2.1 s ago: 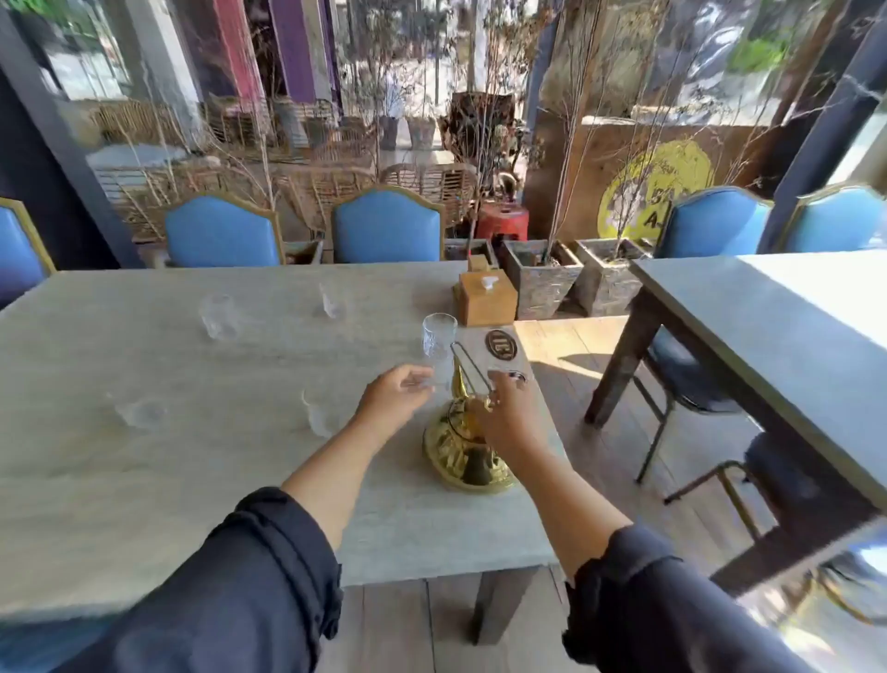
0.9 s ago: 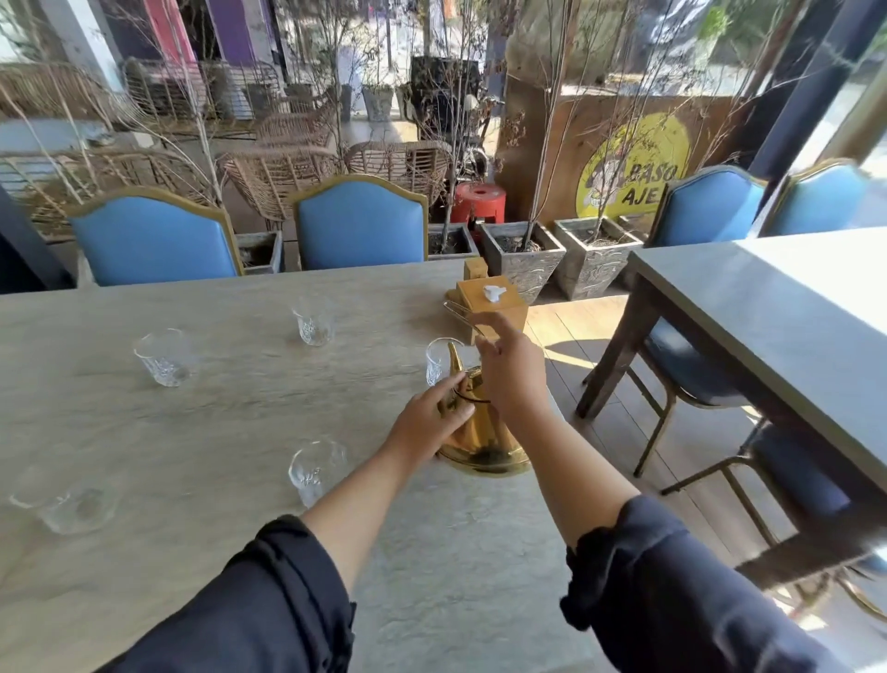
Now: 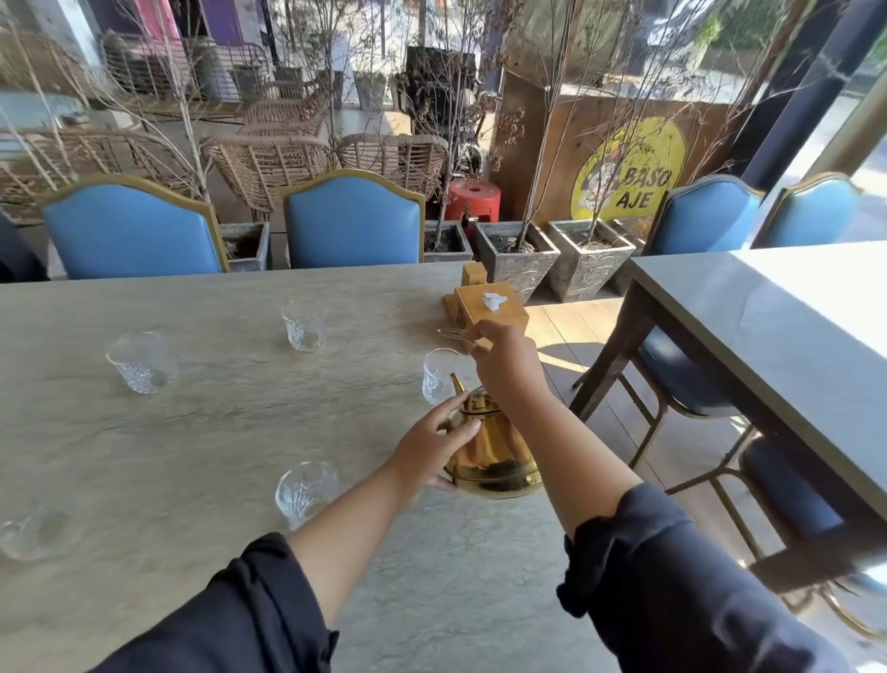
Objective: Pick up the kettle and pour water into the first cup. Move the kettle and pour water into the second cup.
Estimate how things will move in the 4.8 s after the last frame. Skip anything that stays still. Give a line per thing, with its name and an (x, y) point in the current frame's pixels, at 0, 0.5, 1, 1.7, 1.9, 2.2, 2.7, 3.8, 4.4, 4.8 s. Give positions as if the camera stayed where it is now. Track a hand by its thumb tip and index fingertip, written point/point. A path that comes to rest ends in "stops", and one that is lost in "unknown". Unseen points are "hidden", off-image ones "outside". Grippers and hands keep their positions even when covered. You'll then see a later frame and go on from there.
gold metal kettle: (492, 445) (493, 441) (499, 443) (512, 444) (514, 445) (516, 455) (505, 455) (296, 352) (301, 350) (302, 347)
left hand: (479, 419)/(470, 387) (482, 415)/(470, 383) (486, 417)/(471, 388) (494, 417)/(479, 388) (496, 418)/(484, 389) (499, 427)/(484, 392) (489, 426)/(474, 389) (293, 334)/(293, 311) stops
right hand: (475, 341)/(468, 328) (480, 338)/(465, 330) (481, 338)/(468, 329) (489, 338)/(474, 330) (493, 338)/(478, 330) (503, 351)/(489, 339) (499, 357)/(484, 343) (294, 267)/(282, 259) stops

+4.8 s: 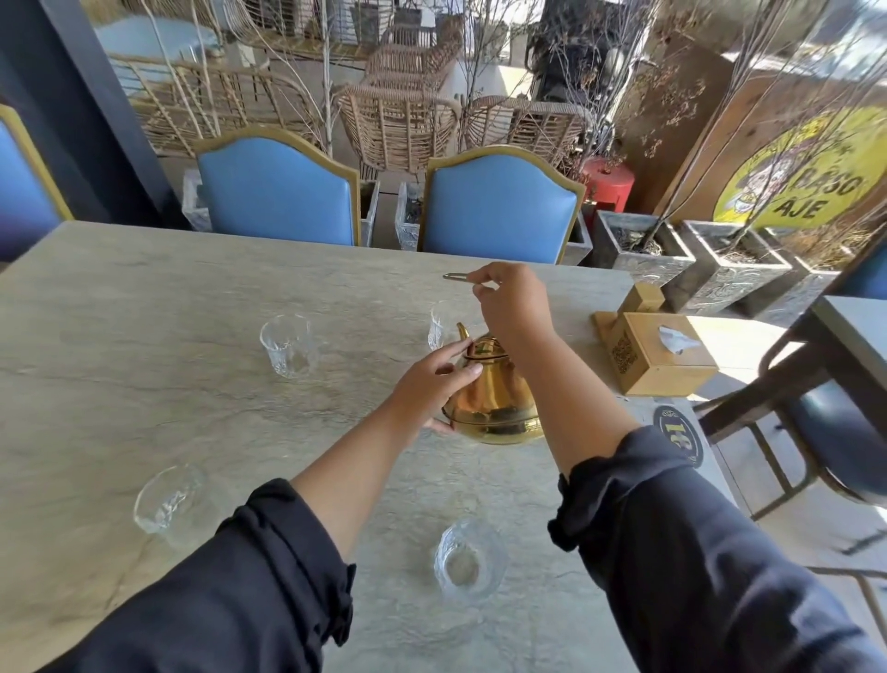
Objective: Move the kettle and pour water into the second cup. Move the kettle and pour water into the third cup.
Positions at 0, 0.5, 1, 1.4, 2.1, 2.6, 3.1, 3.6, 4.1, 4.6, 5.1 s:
gold metal kettle: (492, 393) (499, 394) (498, 391) (499, 391) (497, 399) (499, 415) (404, 418) (336, 397) stops
left hand: (482, 365)/(472, 335) (486, 365)/(478, 334) (484, 363)/(476, 334) (486, 363)/(478, 335) (486, 374)/(479, 343) (491, 392)/(478, 351) (391, 398)/(374, 360) (317, 373)/(305, 343) (312, 378)/(299, 350) stops
right hand: (486, 283)/(472, 274) (491, 281)/(475, 275) (486, 276)/(471, 271) (485, 277)/(472, 275) (493, 286)/(481, 281) (507, 315)/(495, 304) (385, 311)/(382, 310) (285, 289)/(277, 292) (282, 296)/(275, 299) (279, 295)/(269, 300) (273, 294)/(268, 297)

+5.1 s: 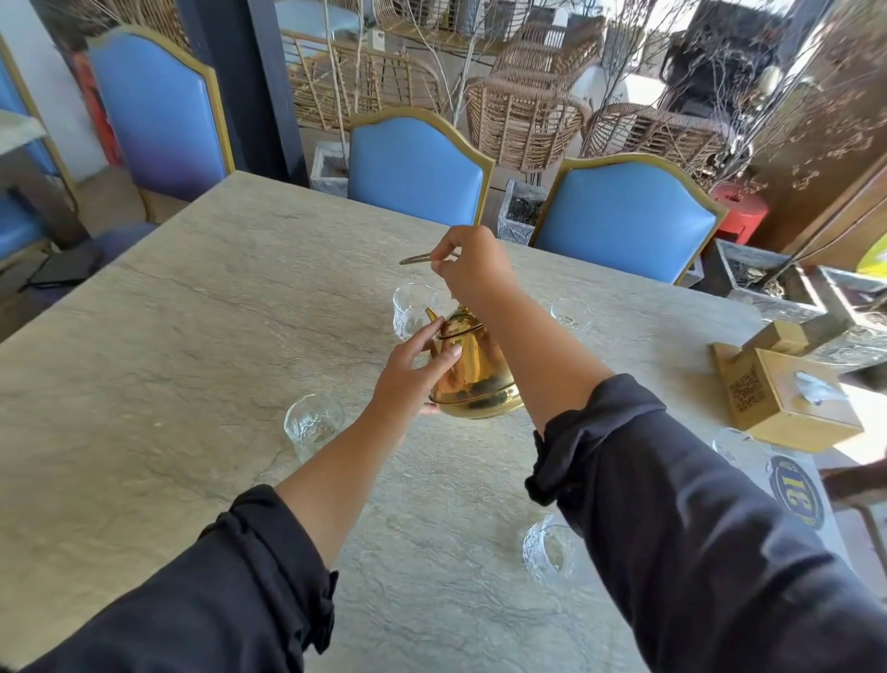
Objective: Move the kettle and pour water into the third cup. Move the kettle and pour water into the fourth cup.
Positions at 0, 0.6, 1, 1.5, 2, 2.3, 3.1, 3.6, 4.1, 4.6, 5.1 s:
gold metal kettle: (474, 366) (474, 366) (474, 373) (474, 416) (449, 509) (425, 540) (401, 554) (391, 558) (385, 564) (375, 563) (360, 591)
left hand: (461, 343)/(446, 312) (461, 342)/(446, 312) (461, 352)/(446, 317) (465, 407)/(446, 360) (433, 495)/(409, 445) (411, 532)/(383, 474) (375, 538)/(351, 477) (359, 544)/(342, 483) (352, 547)/(336, 482) (343, 545)/(329, 483) (341, 565)/(335, 494)
right hand: (442, 260)/(436, 262) (440, 258)/(435, 260) (451, 268)/(446, 268) (470, 319)/(466, 318) (409, 393)/(406, 394) (355, 417)/(350, 414) (317, 424)/(314, 420) (305, 426)/(302, 423) (303, 428)/(300, 425) (293, 426)/(292, 420) (320, 451)/(317, 447)

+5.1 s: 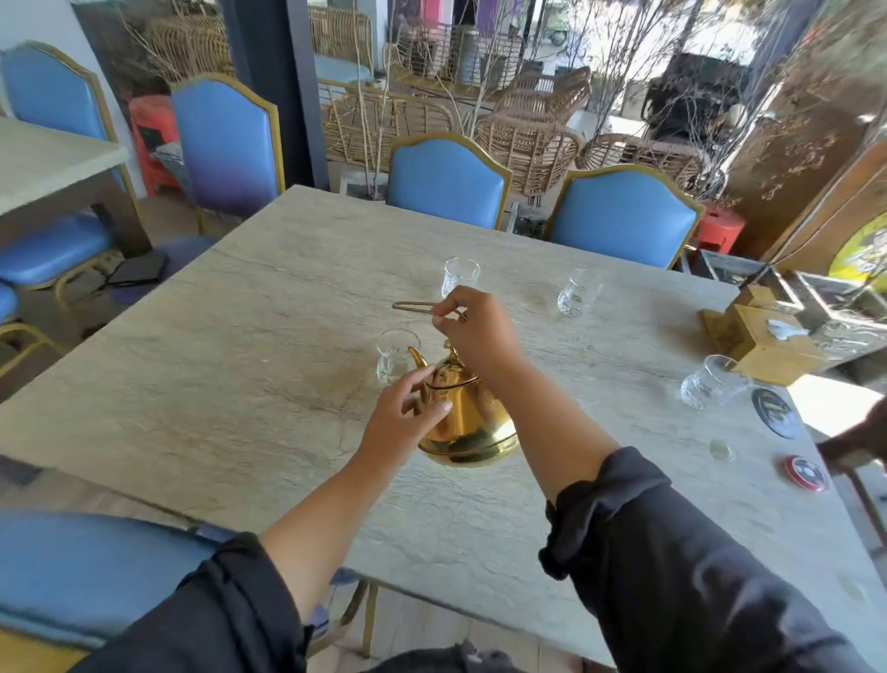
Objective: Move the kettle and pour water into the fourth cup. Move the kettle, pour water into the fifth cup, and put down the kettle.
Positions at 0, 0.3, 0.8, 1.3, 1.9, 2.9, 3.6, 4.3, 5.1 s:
gold metal kettle: (464, 415) (465, 430) (542, 503) (676, 600) (727, 569) (721, 556) (725, 556) (725, 559) (719, 563)
left hand: (450, 399)/(438, 361) (451, 420)/(439, 377) (517, 489)/(502, 438) (658, 586)/(630, 507) (715, 540)/(694, 488) (701, 524)/(684, 481) (700, 524)/(692, 486) (710, 527)/(696, 487) (709, 531)/(687, 482)
right hand: (439, 314)/(435, 314) (463, 341)/(461, 339) (556, 402)/(553, 405) (696, 474)/(689, 474) (715, 426)/(711, 425) (699, 414)/(695, 412) (696, 414)/(691, 414) (692, 414)/(686, 412) (699, 421)/(697, 420)

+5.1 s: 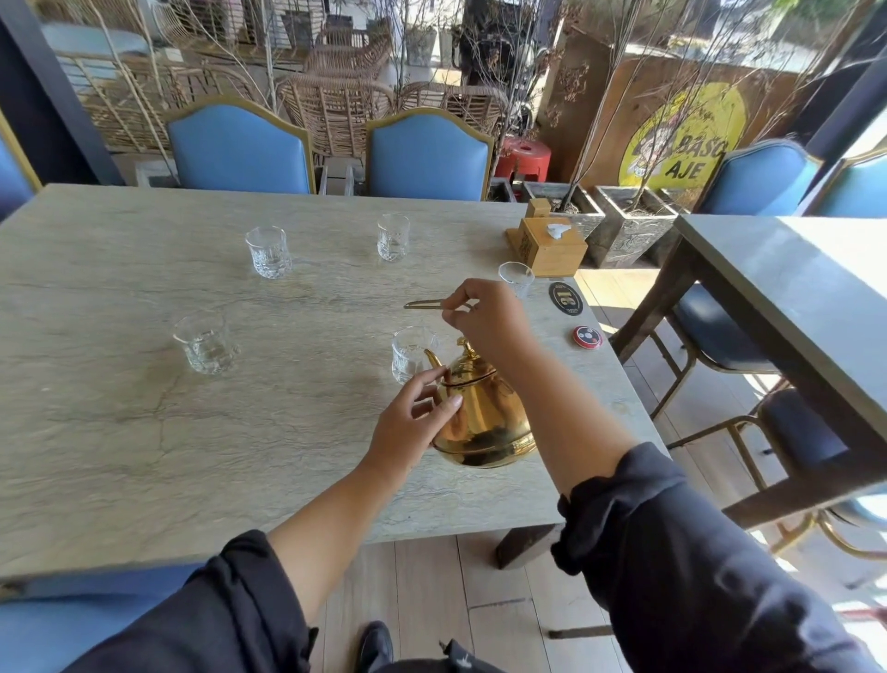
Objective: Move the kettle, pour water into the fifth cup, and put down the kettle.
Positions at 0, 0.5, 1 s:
gold metal kettle: (480, 415) (503, 416) (567, 376)
left hand: (463, 393)/(451, 363) (493, 401)/(482, 367) (547, 372)/(543, 335)
right hand: (446, 310)/(445, 310) (512, 328)/(517, 320) (582, 326)/(593, 333)

